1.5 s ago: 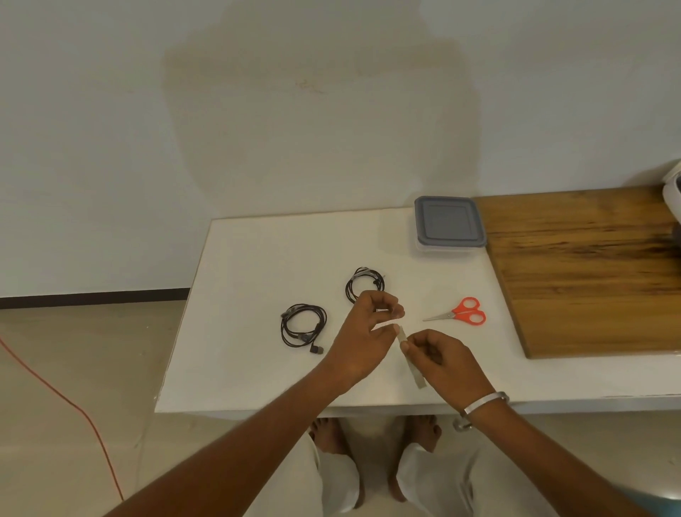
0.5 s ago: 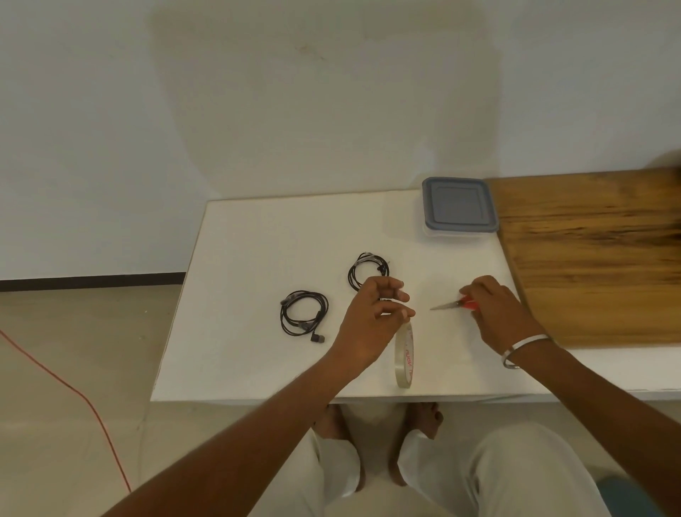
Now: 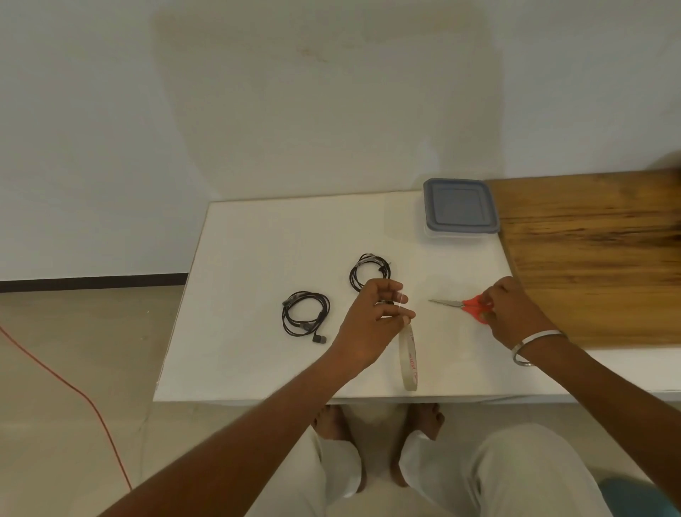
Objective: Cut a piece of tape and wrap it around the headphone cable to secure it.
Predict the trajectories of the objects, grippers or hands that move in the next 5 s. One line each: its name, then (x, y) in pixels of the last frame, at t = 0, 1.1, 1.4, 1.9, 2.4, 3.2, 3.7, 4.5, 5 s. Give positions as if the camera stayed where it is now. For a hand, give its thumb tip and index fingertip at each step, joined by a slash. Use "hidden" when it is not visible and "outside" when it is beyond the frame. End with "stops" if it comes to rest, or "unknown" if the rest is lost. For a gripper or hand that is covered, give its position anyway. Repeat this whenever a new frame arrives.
red-handled scissors: (468, 306) (447, 329) (445, 323) (439, 323) (476, 301) (478, 314) stops
small piece of clear tape: hidden hidden hidden hidden (404, 302) (388, 294) (389, 290) (372, 296) (352, 289)
left hand: (402, 319)/(402, 291) (413, 329)/(412, 294) (414, 330)/(412, 295) (419, 330)/(413, 292) (413, 329)/(403, 284) (403, 322)/(382, 278) (408, 319)/(382, 272) (405, 322)/(369, 289) (348, 311)/(354, 288)
right hand: (480, 312)/(486, 303) (456, 352)/(474, 344) (454, 345)/(473, 334) (449, 334)/(465, 326) (477, 305)/(508, 310) (412, 337)/(407, 332) (415, 334)/(410, 327) (420, 335)/(410, 327) (412, 328)/(419, 319)

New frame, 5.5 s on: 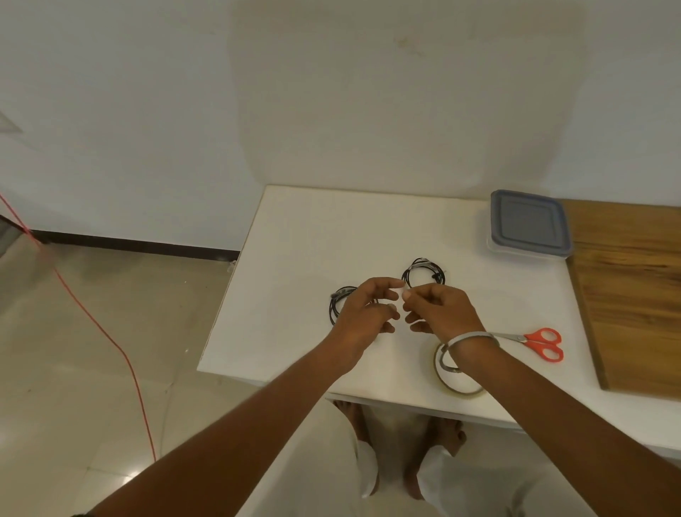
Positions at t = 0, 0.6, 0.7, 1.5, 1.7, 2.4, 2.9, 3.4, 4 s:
coiled black earphones, larger loop: (345, 305) (345, 305) (345, 305) (356, 314) (360, 312) (371, 321) (372, 322) stops
small piece of clear tape: (405, 288) (406, 290) (406, 290) (390, 297) (381, 300) stops
left hand: (389, 312)/(402, 286) (348, 289)/(356, 274) (352, 293)/(351, 275) (343, 294)/(348, 293) (359, 290)/(362, 289) (364, 294)/(376, 295) (367, 293)/(379, 298) (373, 294)/(387, 299) (372, 298)/(381, 302)
right hand: (406, 290)/(404, 293) (411, 291)/(406, 292) (411, 292)/(409, 294) (392, 294)/(391, 298) (382, 299)/(387, 302) (379, 297)/(385, 294) (376, 299)/(382, 285) (384, 300)/(393, 290) (380, 302)/(384, 295)

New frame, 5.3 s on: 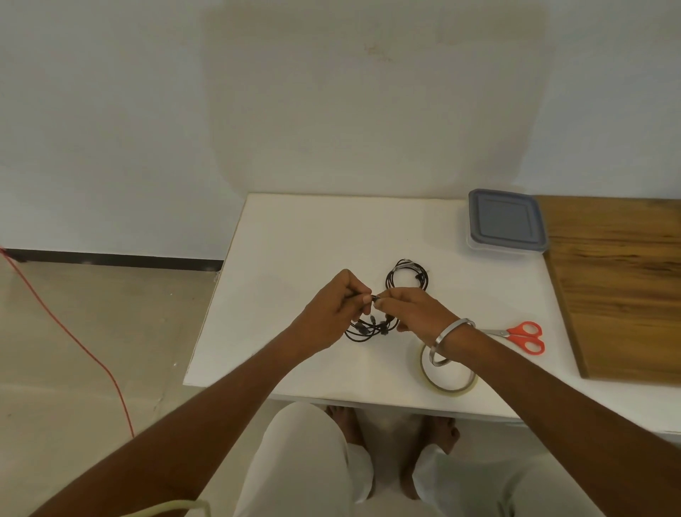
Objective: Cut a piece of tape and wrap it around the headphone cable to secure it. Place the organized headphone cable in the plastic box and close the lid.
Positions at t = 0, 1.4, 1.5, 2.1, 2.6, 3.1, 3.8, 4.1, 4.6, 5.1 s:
coiled black earphones, larger loop: (369, 322) (373, 328) (372, 329) (372, 328) (349, 320) (333, 307) (299, 280) stops
coiled black earphones, smaller loop: (406, 278) (406, 278) (406, 278) (406, 278) (406, 278) (406, 278) (360, 262) (358, 261) (351, 265) (351, 265)
left hand: (364, 296)/(362, 300) (369, 300)/(378, 304) (370, 301)/(378, 307) (367, 301)/(371, 306) (342, 297)/(342, 296) (314, 288)/(315, 285) (279, 272)/(279, 272) (309, 261)/(298, 244) (489, 212)/(468, 208) (471, 222)/(455, 215)
right hand: (376, 300)/(372, 312) (380, 308)/(392, 315) (379, 308)/(391, 316) (375, 297)/(379, 316) (348, 293)/(357, 307) (372, 298)/(365, 301) (363, 278)/(356, 270) (375, 267)/(375, 255) (559, 222)/(577, 219) (536, 233)/(533, 247)

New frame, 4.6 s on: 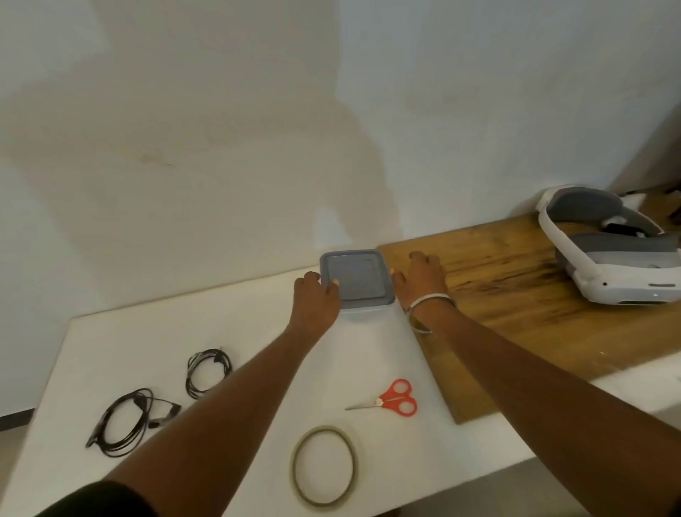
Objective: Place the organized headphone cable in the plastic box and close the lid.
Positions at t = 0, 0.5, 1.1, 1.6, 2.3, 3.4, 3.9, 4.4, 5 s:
coiled black earphones, smaller loop: (209, 372) (209, 372) (209, 372) (209, 372) (209, 372) (209, 372) (209, 372) (194, 375) (168, 367)
gray square lid: (356, 278) (352, 280) (283, 341) (262, 370) (264, 367) (365, 327) stops
clear plastic box: (356, 293) (352, 295) (284, 357) (267, 383) (268, 382) (270, 374) stops
left hand: (333, 279)/(317, 277) (324, 290)/(311, 284) (245, 372)/(249, 362) (219, 417)/(231, 392) (226, 428)/(225, 408) (197, 440)/(208, 423) (113, 463)/(115, 442) (135, 451)/(127, 442) (83, 483)/(112, 462)
right hand: (396, 272)/(412, 264) (383, 285)/(386, 298) (321, 343)/(326, 353) (267, 409)/(268, 380) (246, 421)/(248, 411) (391, 341)/(393, 346) (189, 373)/(185, 371) (195, 399)/(196, 381) (165, 376)/(171, 373)

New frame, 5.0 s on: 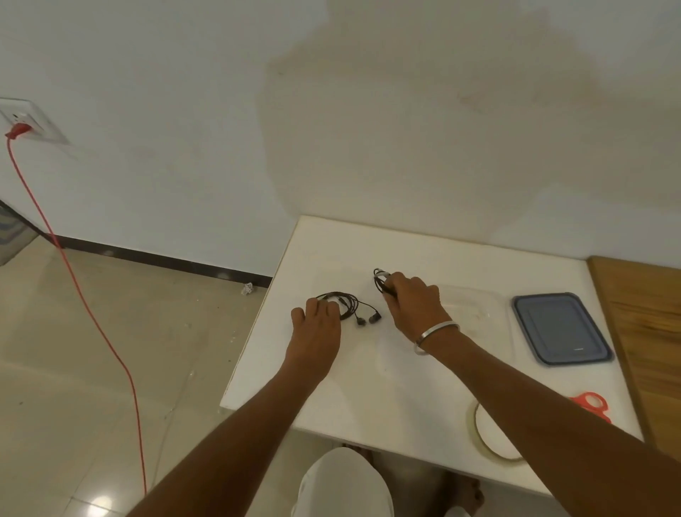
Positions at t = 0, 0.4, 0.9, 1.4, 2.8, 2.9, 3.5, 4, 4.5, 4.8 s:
coiled black earphones, larger loop: (338, 306) (353, 297) (400, 276) (480, 263) (508, 343) (508, 343) (508, 343) (508, 343) hidden hidden
coiled black earphones, smaller loop: (385, 282) (462, 272) (456, 327) (467, 334) (467, 334) (467, 334) (467, 334) hidden hidden hidden
gray square lid: (562, 328) (562, 328) (562, 328) (562, 328) (566, 327) (573, 325) (580, 286) (470, 310) (463, 318) (462, 322)
left hand: (311, 337)/(326, 332) (333, 311)/(349, 299) (386, 263)/(383, 274) (458, 253)/(454, 256) (443, 296)/(434, 309) (421, 294)/(416, 304) (396, 304)/(401, 308) (389, 312)/(393, 313) (403, 312)/(405, 313) (438, 322)/(415, 297)
right hand: (388, 289)/(389, 288) (465, 288)/(464, 282) (463, 338)/(459, 337) (512, 315)/(513, 327) (547, 357)/(548, 351) (559, 355)/(555, 342) (611, 298)/(626, 281) (526, 329)/(522, 318) (510, 340)/(517, 330) (504, 349)/(515, 330)

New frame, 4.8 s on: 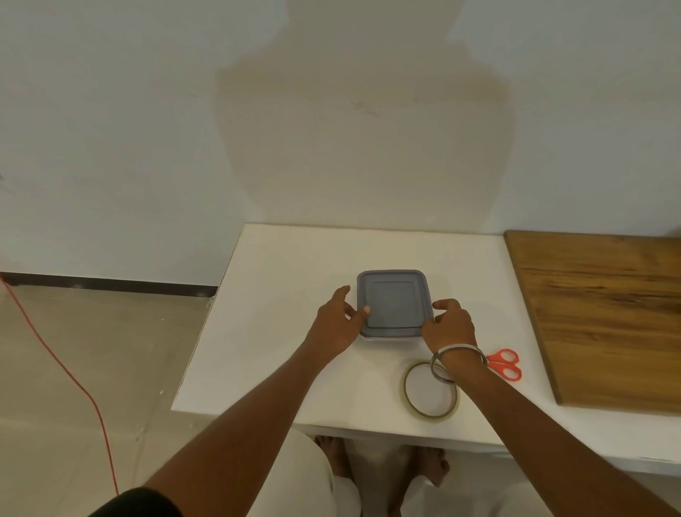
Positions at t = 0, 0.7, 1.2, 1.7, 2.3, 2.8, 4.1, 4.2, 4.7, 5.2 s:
roll of clear tape: (430, 390) (430, 390) (430, 390) (430, 390) (430, 390) (430, 390) (430, 390) (430, 390) (435, 384) (467, 335)
gray square lid: (395, 303) (394, 304) (394, 303) (395, 305) (392, 308) (390, 305) (489, 250) stops
clear plastic box: (394, 314) (394, 315) (394, 315) (394, 317) (391, 319) (390, 315) (485, 264) stops
left hand: (366, 305)/(348, 285) (384, 340)/(365, 274) (360, 299)/(353, 290) (360, 298)/(356, 290) (362, 303)/(354, 281) (367, 336)/(364, 278) (445, 306)/(432, 277) (445, 339)/(440, 316) (430, 356)/(438, 350) (449, 317)/(448, 313)
right hand: (427, 321)/(437, 303) (412, 335)/(417, 273) (427, 298)/(428, 301) (436, 297)/(429, 304) (419, 308)/(419, 303) (421, 318)/(420, 295) (511, 297)/(517, 283) (484, 337)/(482, 314) (496, 376)/(476, 338) (523, 353)/(515, 321)

